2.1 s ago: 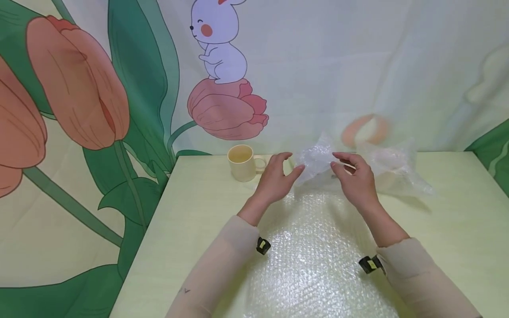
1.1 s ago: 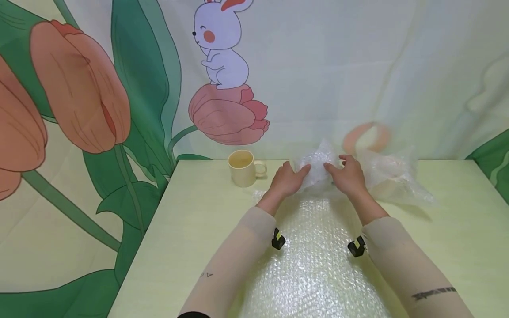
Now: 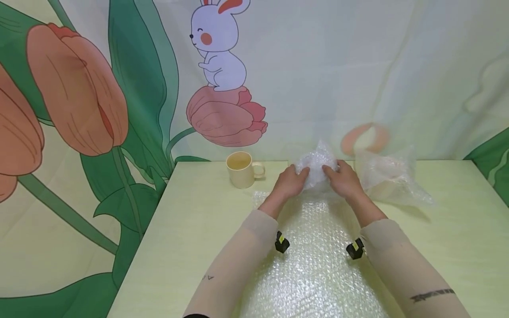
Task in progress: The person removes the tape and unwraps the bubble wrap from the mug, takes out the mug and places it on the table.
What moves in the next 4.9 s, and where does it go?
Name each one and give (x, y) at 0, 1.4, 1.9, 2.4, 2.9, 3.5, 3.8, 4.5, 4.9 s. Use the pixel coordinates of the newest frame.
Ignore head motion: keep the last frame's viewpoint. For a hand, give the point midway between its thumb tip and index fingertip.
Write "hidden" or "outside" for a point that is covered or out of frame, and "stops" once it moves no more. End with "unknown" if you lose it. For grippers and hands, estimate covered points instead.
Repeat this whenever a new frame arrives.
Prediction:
white mug with dark rim: (317, 173) (313, 160) (312, 168) (312, 180) (313, 195) (313, 217) (313, 229) (314, 236) (312, 228)
small bubble wrap sheet: (317, 170) (313, 157) (312, 166) (311, 178) (313, 193) (313, 214) (313, 226) (314, 234) (313, 225)
left hand: (289, 166) (291, 156) (290, 166) (290, 178) (287, 188) (291, 207) (291, 215) (291, 222) (289, 215)
right hand: (316, 163) (314, 152) (311, 162) (310, 173) (311, 185) (309, 207) (311, 220) (311, 222) (309, 215)

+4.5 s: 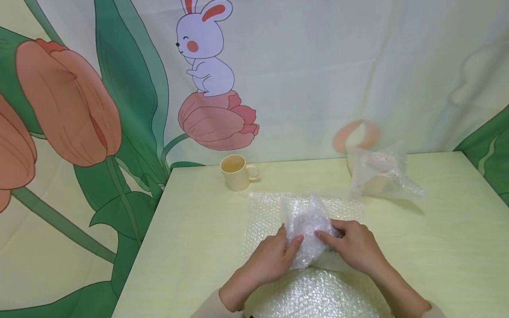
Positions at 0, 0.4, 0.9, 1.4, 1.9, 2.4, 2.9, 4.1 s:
white mug with dark rim: (308, 234) (306, 226) (303, 218) (303, 218) (306, 218) stops
small bubble wrap sheet: (308, 231) (306, 223) (304, 215) (305, 215) (308, 216) (308, 216) (309, 217) (319, 219)
left hand: (286, 221) (283, 214) (283, 208) (277, 203) (293, 220) (292, 214) (290, 212) (306, 205)
right hand: (305, 220) (303, 213) (302, 203) (302, 205) stops

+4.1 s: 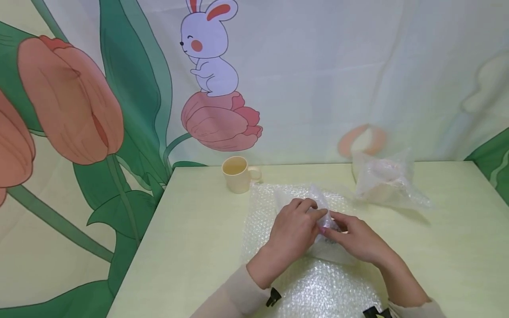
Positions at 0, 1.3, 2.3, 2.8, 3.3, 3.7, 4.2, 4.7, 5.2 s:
small bubble wrap sheet: (321, 226) (324, 231) (324, 236) (324, 236) (322, 233) (322, 233) (317, 229) (315, 228) (312, 228)
left hand: (308, 211) (314, 209) (315, 209) (314, 209) (312, 202) (312, 201) (309, 197) (306, 194) (294, 193)

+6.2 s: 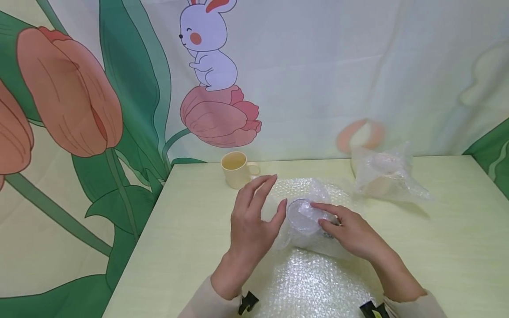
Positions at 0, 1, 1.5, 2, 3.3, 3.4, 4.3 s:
left hand: (273, 186) (287, 201) (284, 203) (282, 202) stops

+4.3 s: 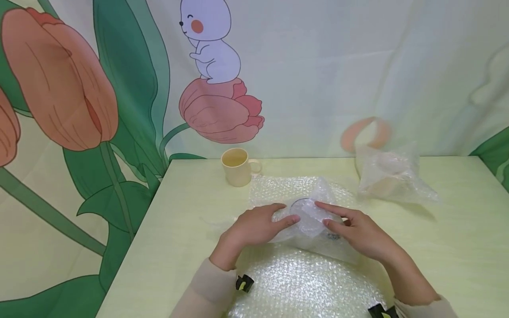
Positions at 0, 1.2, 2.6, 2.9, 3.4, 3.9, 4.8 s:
left hand: (282, 204) (290, 201) (293, 206) stops
right hand: (306, 208) (310, 206) (337, 202) (340, 203) (310, 218) (311, 208) (321, 204)

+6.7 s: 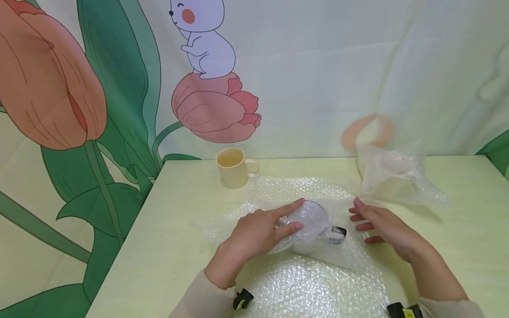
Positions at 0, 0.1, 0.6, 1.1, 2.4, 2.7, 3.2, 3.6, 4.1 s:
right hand: (334, 202) (335, 202) (340, 200) (337, 204) (316, 205) (317, 201) (316, 198) (321, 194) (322, 194)

